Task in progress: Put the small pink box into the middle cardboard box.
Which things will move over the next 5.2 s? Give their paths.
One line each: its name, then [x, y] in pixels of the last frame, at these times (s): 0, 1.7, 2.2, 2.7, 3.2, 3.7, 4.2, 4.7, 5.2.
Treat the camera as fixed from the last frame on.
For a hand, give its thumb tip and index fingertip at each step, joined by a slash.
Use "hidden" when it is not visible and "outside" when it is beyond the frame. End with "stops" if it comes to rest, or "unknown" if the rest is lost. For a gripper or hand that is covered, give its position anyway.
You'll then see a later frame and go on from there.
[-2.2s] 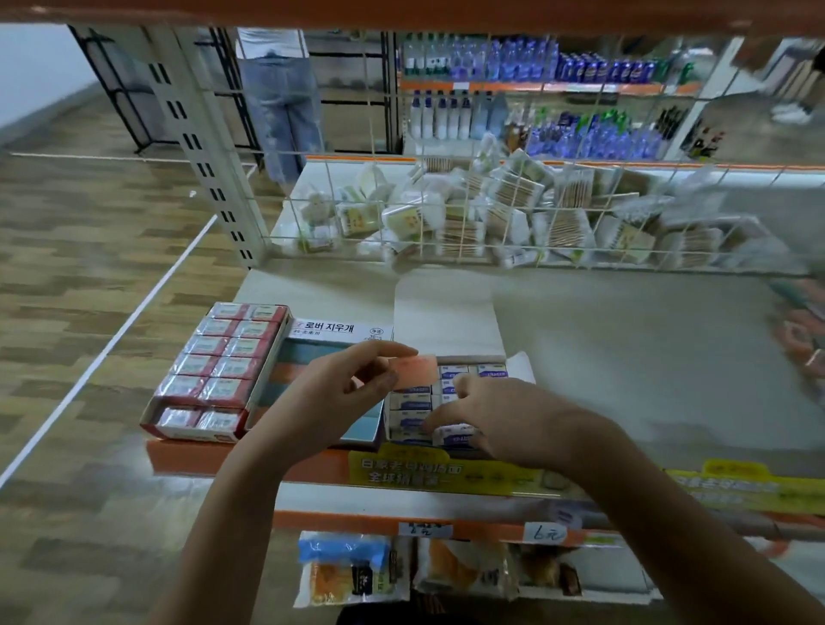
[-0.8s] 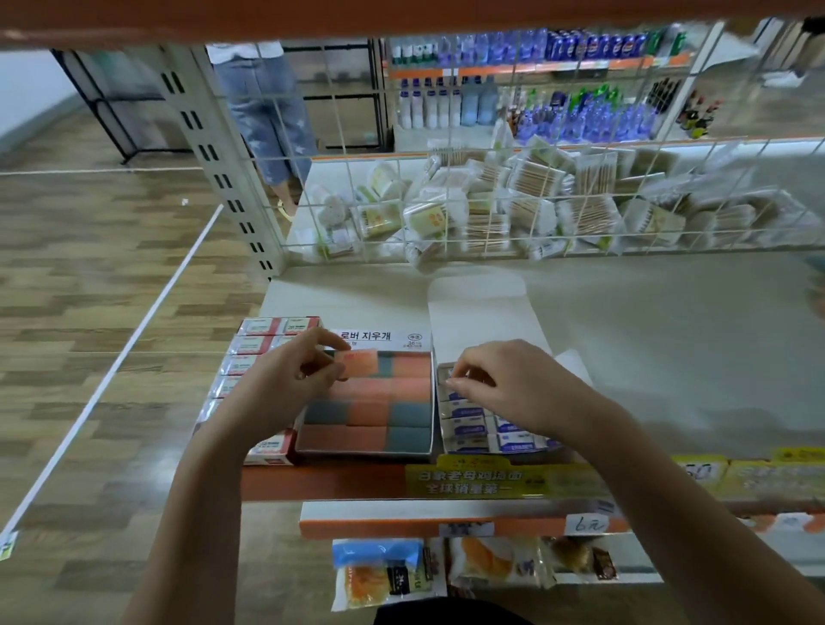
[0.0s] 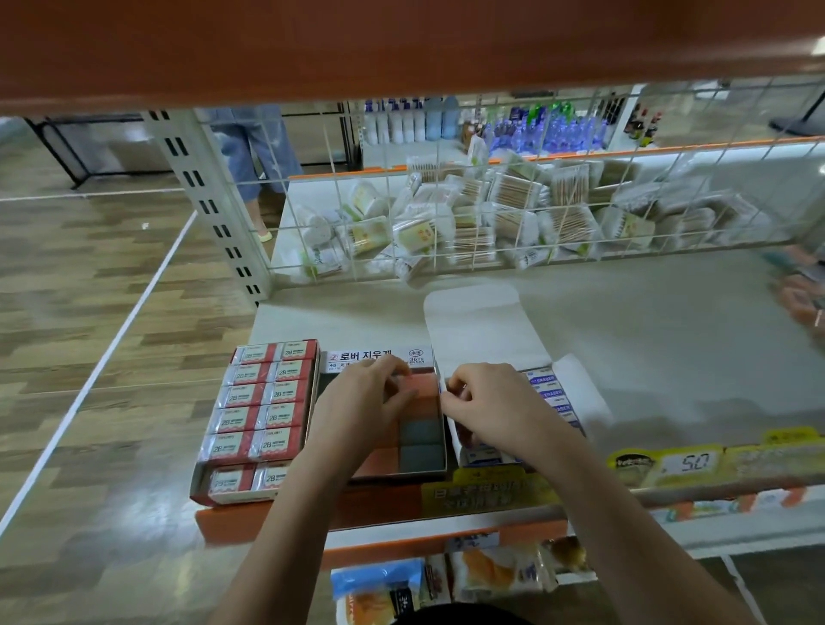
teal eraser block: hidden hidden hidden hidden outside outside outside [582, 582] [356, 430]
pink eraser block: hidden hidden hidden hidden outside outside outside [620, 507] [405, 380]
left hand: [415, 377]/[411, 363] outside outside outside outside outside outside [553, 567]/[559, 536] [361, 434]/[352, 402]
right hand: [443, 386]/[447, 399] outside outside outside outside outside outside [583, 509]/[569, 483] [395, 386]/[381, 367]

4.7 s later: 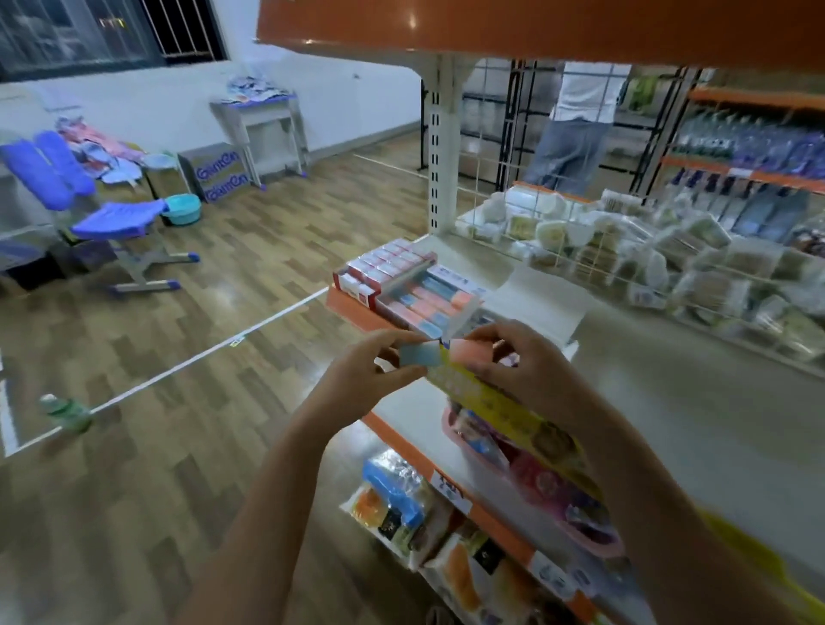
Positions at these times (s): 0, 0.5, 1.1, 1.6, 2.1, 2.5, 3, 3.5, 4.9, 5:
teal eraser block: [419, 353] [404, 273] [420, 268] [424, 277] stops
pink eraser block: [470, 350] [447, 272] [446, 288] stops
left hand: [423, 368]/[430, 337] [408, 285]/[413, 263] [419, 274]/[433, 260] [427, 280]/[442, 269] [430, 278]/[447, 268] [521, 298]/[537, 289] outside outside outside outside
right hand: [462, 360]/[462, 336] [440, 274]/[444, 265] [443, 281]/[451, 278] [446, 282]/[449, 281] [446, 278]/[453, 277] [522, 314]/[539, 289] outside outside outside outside

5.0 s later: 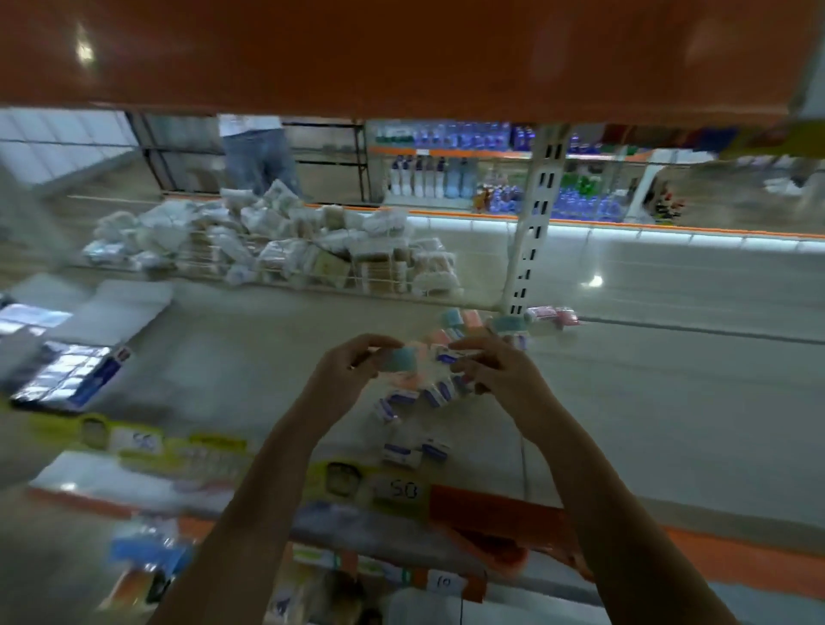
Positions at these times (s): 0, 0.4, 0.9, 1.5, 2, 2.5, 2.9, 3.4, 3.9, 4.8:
teal eraser block: [397, 360] [213, 389] outside outside outside outside outside outside outside [28, 344]
blue and white wrapped eraser: [451, 357] [269, 385] [24, 403] [12, 355] [5, 351] [7, 368] outside outside hidden hidden
left hand: [383, 350]/[401, 347] [218, 403]/[209, 375] outside outside outside outside outside outside outside [18, 346]/[33, 325]
right hand: [458, 363]/[450, 346] [270, 401]/[266, 378] [32, 420]/[22, 401] [17, 362]/[8, 348] [10, 371]/outside outside/[8, 360] outside outside outside outside

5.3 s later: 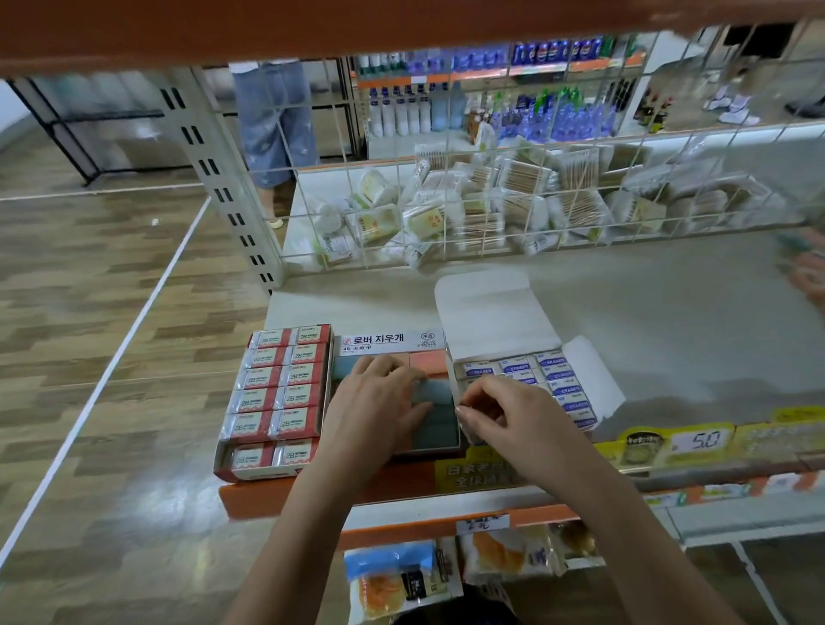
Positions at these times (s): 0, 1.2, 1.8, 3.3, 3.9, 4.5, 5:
pink eraser block: hidden hidden hidden outside [677, 511] [436, 413] [404, 372]
blue and white wrapped eraser: hidden hidden hidden outside [729, 460] [497, 360] [479, 366]
left hand: [435, 389]/[431, 355] outside/[814, 341] outside outside [686, 525]/[664, 498] [439, 428]/[424, 399] [403, 384]/[394, 356]
right hand: [450, 406]/[453, 400] outside outside outside [740, 478]/[717, 452] [500, 367]/[480, 354] [479, 362]/[469, 359]

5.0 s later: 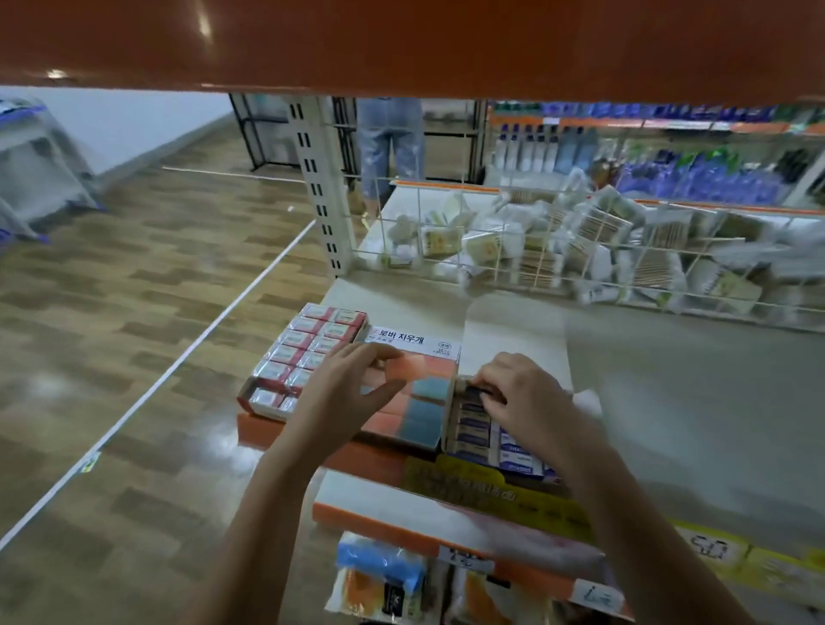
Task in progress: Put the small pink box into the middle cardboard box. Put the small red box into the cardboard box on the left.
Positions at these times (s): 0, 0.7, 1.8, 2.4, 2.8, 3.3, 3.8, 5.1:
left hand: [400, 379]/[401, 352] [394, 378]/[402, 355] outside outside outside outside outside outside
right hand: [480, 384]/[473, 378] [473, 369]/[465, 360] outside outside outside outside outside outside

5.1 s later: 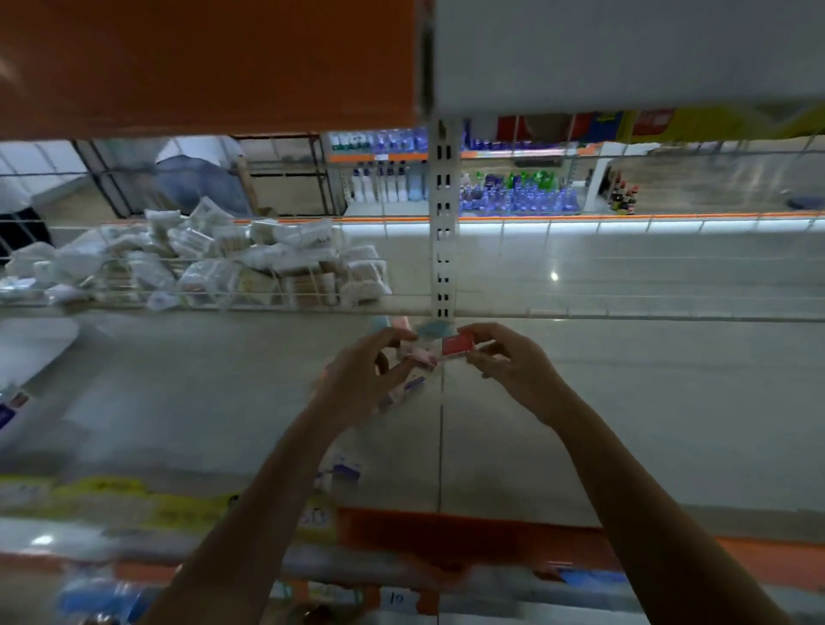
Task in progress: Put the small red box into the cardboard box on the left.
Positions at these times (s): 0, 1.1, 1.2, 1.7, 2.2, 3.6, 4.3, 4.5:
small red and white box: [418, 353] outside outside outside outside outside outside outside
small red and white box: [456, 344] outside outside outside outside hidden hidden hidden
left hand: [413, 361]/[420, 341] outside outside outside outside outside outside outside
right hand: [464, 352]/[457, 333] outside outside outside outside outside outside outside

